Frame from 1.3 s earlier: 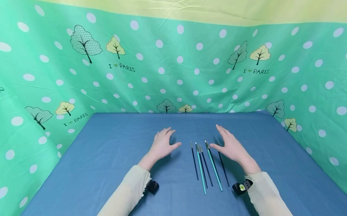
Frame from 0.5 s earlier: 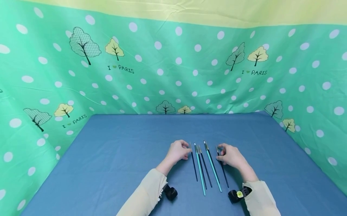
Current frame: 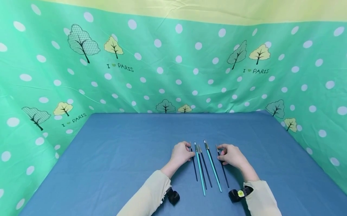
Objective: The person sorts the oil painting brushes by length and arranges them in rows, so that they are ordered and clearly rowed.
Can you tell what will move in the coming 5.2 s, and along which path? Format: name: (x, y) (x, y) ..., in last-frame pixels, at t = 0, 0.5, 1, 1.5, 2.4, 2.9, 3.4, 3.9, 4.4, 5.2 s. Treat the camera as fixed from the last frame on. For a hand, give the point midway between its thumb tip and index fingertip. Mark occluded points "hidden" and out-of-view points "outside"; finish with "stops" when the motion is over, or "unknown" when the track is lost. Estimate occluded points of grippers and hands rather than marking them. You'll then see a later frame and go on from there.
thin dark blue paintbrush: (194, 162) (194, 162) (190, 159) (187, 157) (172, 147) (152, 140) (141, 136) (135, 133) (132, 132) (133, 131)
left hand: (191, 151) (192, 151) (188, 151) (188, 151) (172, 137) (152, 131) (140, 128) (133, 125) stops

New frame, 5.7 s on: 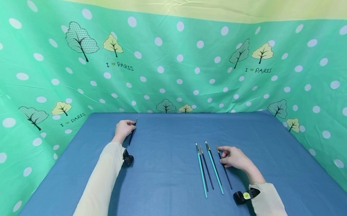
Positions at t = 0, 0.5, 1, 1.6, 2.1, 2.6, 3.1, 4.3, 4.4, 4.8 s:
left hand: (132, 125) (132, 125) (131, 125) (137, 127) (153, 133) (168, 141) (187, 150) (199, 155) (198, 154) (195, 151)

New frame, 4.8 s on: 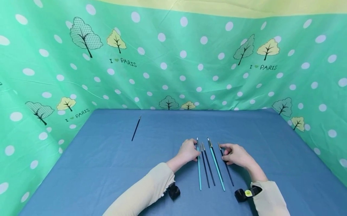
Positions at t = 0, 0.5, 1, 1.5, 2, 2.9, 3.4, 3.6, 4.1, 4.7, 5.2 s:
long teal paintbrush: (199, 164) (198, 162) (197, 161) (193, 161) (185, 159) (149, 163) (134, 165) (128, 168) (119, 173) stops
left hand: (197, 148) (198, 148) (198, 148) (198, 148) (188, 145) (152, 148) (136, 150) (130, 153) (123, 159) stops

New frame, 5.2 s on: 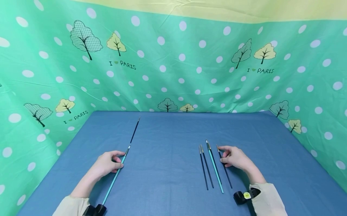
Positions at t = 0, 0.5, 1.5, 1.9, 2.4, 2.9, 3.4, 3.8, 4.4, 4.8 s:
thin dark blue paintbrush: (203, 169) (203, 169) (203, 169) (203, 169) (203, 169) (203, 169) (204, 168) (196, 163) (191, 160) (183, 153)
left hand: (121, 162) (120, 162) (145, 151) (166, 152) (189, 156) (201, 159) (202, 158) (197, 155) (196, 155) (186, 147)

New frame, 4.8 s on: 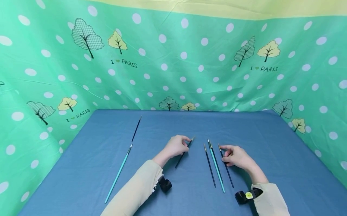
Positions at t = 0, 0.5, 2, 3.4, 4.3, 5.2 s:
thin dark blue paintbrush: (184, 152) (167, 138) (142, 129) stops
left hand: (188, 146) (168, 132) (142, 121) (140, 124) (158, 128) (194, 145)

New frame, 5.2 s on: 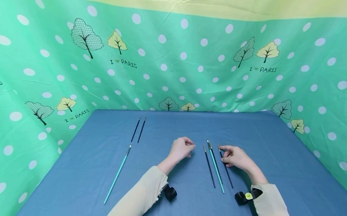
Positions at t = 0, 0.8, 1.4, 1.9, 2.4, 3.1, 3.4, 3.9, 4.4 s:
thin dark blue paintbrush: (209, 166) (209, 166) (210, 166) (202, 165) (202, 163) (200, 161) (194, 158) (179, 147) (167, 138)
left hand: (193, 146) (205, 155) (207, 157) (205, 155) (204, 158) (202, 155) (197, 151) (181, 141) (167, 132)

